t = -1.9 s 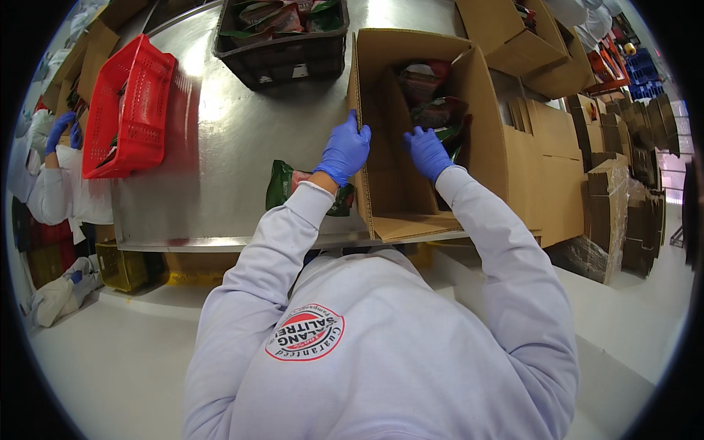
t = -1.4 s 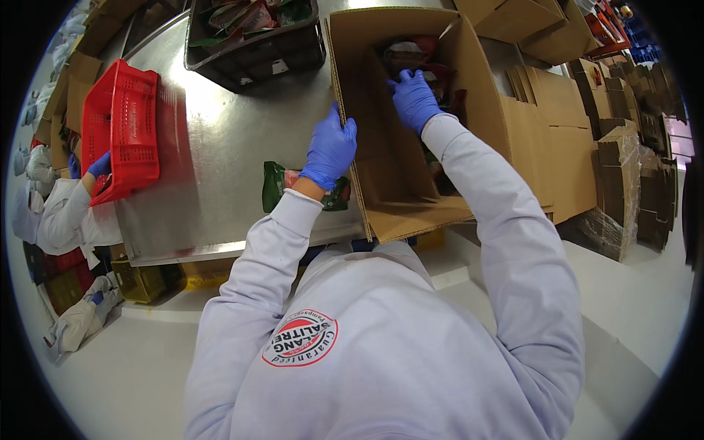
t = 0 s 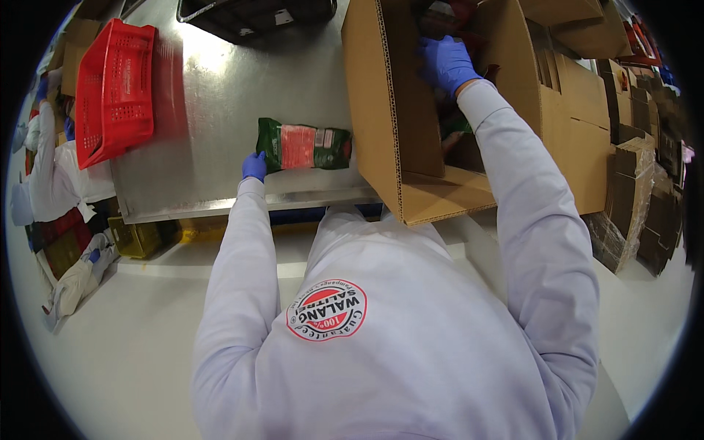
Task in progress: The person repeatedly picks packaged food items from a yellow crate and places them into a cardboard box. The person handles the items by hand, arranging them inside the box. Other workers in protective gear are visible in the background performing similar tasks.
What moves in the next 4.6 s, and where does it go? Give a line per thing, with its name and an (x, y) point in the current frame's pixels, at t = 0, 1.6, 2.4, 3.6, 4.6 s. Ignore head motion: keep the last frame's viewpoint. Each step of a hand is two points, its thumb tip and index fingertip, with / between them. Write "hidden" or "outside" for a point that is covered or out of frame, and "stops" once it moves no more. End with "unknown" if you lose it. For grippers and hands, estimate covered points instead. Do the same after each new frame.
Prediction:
open cardboard box: (445, 99) (445, 99) (430, 79) (436, 81) (447, 78)
cardboard divider: (424, 110) (455, 141) (414, 119) (414, 119) (389, 99)
green and red tocino pouch: (305, 146) (389, 22) (371, 31) (382, 19) (382, 19)
left hand: (263, 150)/(258, 155) (391, 37)/(387, 37) (342, 70)/(332, 36) (343, 55)/(342, 18) (375, 62)/(378, 68)
right hand: (424, 59)/(422, 50) (349, 71)/(340, 63) (374, 23)/(378, 20) (517, 89)/(525, 64) (500, 135)/(505, 90)

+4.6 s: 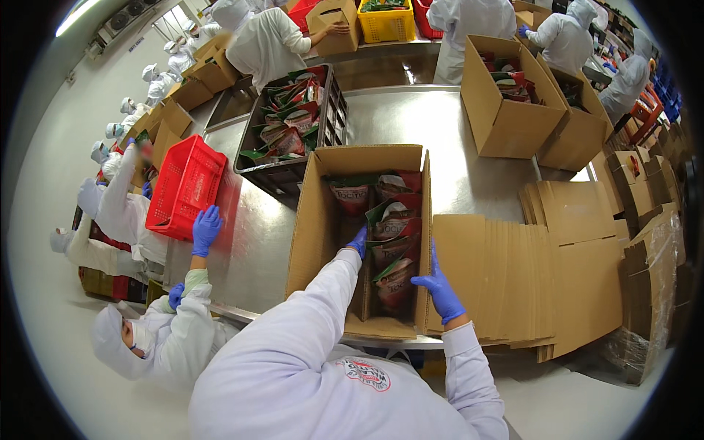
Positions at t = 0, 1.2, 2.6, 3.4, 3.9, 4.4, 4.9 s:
open cardboard box: (363, 240) (345, 238) (363, 244) (362, 237) (348, 240) stops
black plastic crate: (292, 126) (278, 136) (273, 171) (255, 249) (262, 249) stops
cardboard divider: (365, 258) (319, 270) stops
green and red tocino pouch: hidden hidden (263, 195) (263, 195) (270, 240) (278, 277) (278, 281)
green and red tocino pouch: hidden hidden (233, 205) (233, 205) (256, 287) (268, 291) (274, 290)
left hand: (362, 228)/(368, 233) (283, 184)/(281, 172) (281, 229)/(270, 221) (284, 319)/(272, 317) (236, 290)/(221, 278) (237, 297)/(228, 286) (235, 296)/(224, 285)
right hand: (416, 280)/(432, 240) (406, 301)/(409, 285) (380, 302)/(385, 301) (367, 313)/(381, 306) (247, 273)/(249, 262) (270, 263)/(272, 262) (270, 270)/(277, 267)

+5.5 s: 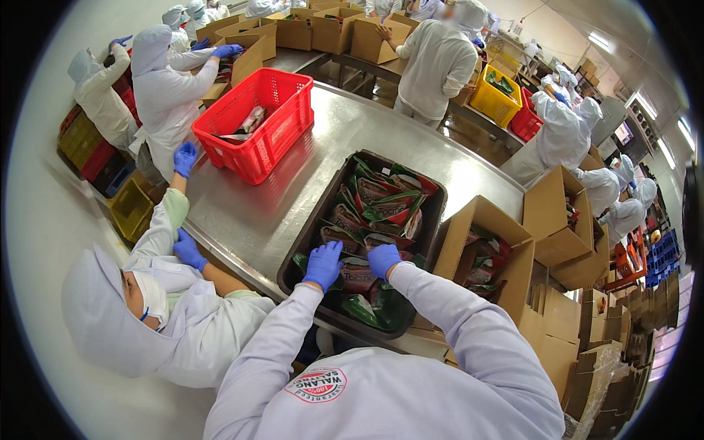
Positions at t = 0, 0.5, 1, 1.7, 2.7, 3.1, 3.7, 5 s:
green and red tocino pouch: (355, 274) (368, 264) (512, 241) (443, 258) (464, 259) stops
green and red tocino pouch: (305, 264) (305, 264) (305, 264) (305, 264) (308, 268) (319, 274) (313, 277) (322, 281)
left hand: (339, 262)/(340, 244) (352, 247)/(354, 247) (531, 193)/(532, 188) (461, 231)/(459, 232) (312, 262)/(307, 272) (315, 258)/(316, 267) (309, 258)/(312, 256) (324, 263)/(326, 263)
right hand: (372, 262)/(374, 261) (389, 268)/(391, 263) (556, 220)/(552, 209) (459, 262)/(458, 263) (328, 279)/(332, 276) (338, 285)/(341, 283) (333, 267)/(330, 267) (331, 270)/(332, 270)

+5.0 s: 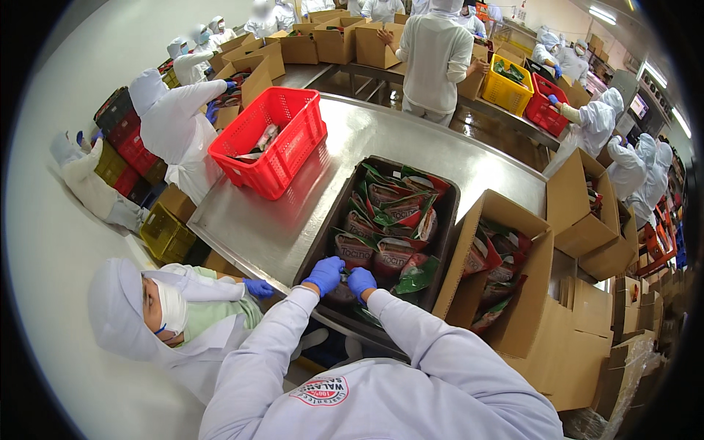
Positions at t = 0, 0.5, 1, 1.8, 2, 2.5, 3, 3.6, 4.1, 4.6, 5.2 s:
green and red tocino pouch: (342, 288) (485, 208) (516, 281) (467, 277) stops
green and red tocino pouch: (393, 256) (393, 256) (393, 256) (393, 256) (393, 256) (393, 256) (393, 256) (393, 256) (393, 256) (381, 260) (380, 272)
left hand: (340, 270)/(341, 270) (350, 207)/(335, 156) (439, 325)/(446, 295) (362, 259)/(351, 235) (336, 243)/(337, 226) (345, 235)/(346, 235) (340, 250)/(341, 252) (340, 240)/(342, 235) (347, 239)/(348, 238) (374, 236)/(377, 225) (380, 254)/(377, 241)
right hand: (348, 276)/(350, 276) (524, 148)/(513, 146) (536, 250)/(530, 249) (486, 263)/(485, 254) (445, 251)/(443, 246) (358, 242)/(358, 239) (352, 254)/(352, 254) (348, 258)/(347, 259) (347, 262)/(346, 261) (380, 244)/(385, 233) (390, 261)/(389, 259)

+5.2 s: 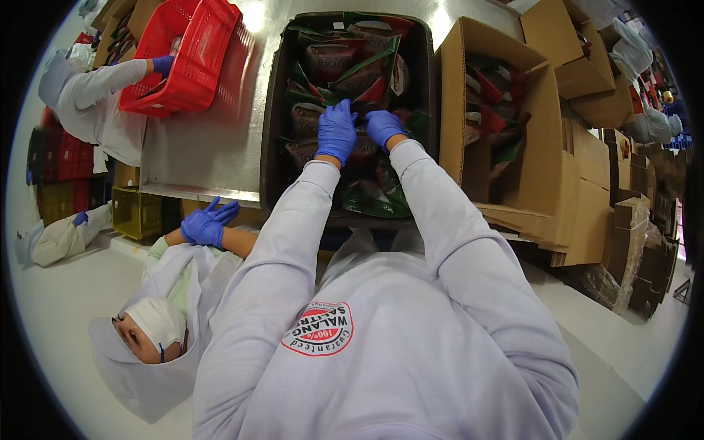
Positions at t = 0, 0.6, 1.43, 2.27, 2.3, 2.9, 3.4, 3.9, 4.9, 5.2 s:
black plastic crate: (350, 115) (350, 115) (350, 115) (350, 115) (350, 115) (357, 136) (362, 107) stops
green and red tocino pouch: (363, 137) (356, 147) (354, 159) (482, 149) (476, 157) stops
green and red tocino pouch: (410, 135) (410, 135) (410, 135) (410, 135) (410, 135) (410, 135) (411, 141) (408, 128) (578, 195) (570, 176)
left hand: (355, 117)/(348, 103) (369, 110)/(363, 101) (375, 91)/(370, 85) (433, 110)/(427, 100) (427, 115)/(420, 105) (351, 201)/(325, 199) (391, 173)/(389, 157) (380, 136)/(381, 135) (575, 167)/(595, 158) (552, 161)/(567, 156)
right hand: (369, 121)/(367, 119) (366, 129)/(368, 132) (355, 141)/(369, 152) (482, 138)/(483, 137) (474, 147)/(475, 140) (485, 130)/(485, 116) (389, 218)/(397, 203) (397, 160)/(405, 139) (591, 175)/(592, 163) (567, 172)/(566, 158)

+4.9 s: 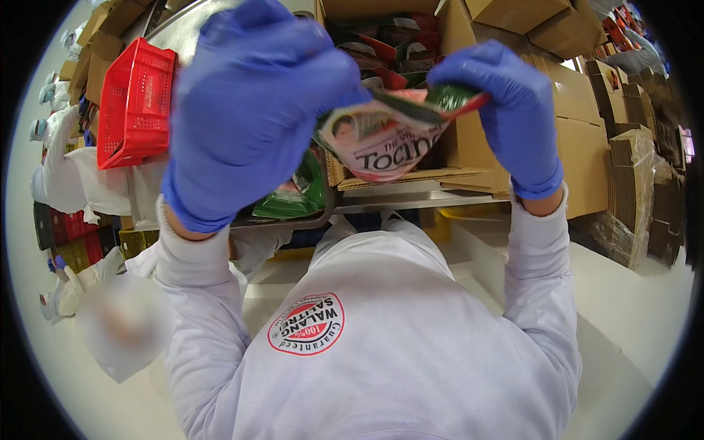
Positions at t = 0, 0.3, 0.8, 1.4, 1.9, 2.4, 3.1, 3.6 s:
green and red tocino pouch: (387, 132) (412, 103) (383, 124) (375, 142) (375, 140) (400, 143) (387, 143) (374, 164)
left hand: (321, 99)/(340, 67) (363, 101)/(377, 83) (356, 115)/(352, 113) (359, 157)/(356, 158) (365, 156)/(359, 153) (368, 164)/(372, 157) (358, 179)/(354, 160) (351, 169)/(350, 163)
right hand: (467, 93)/(442, 72) (454, 104)/(433, 86) (405, 113)/(392, 106) (385, 177)/(387, 158) (378, 163)/(379, 158) (387, 157)/(387, 156) (367, 164)/(364, 162) (364, 165)/(365, 161)

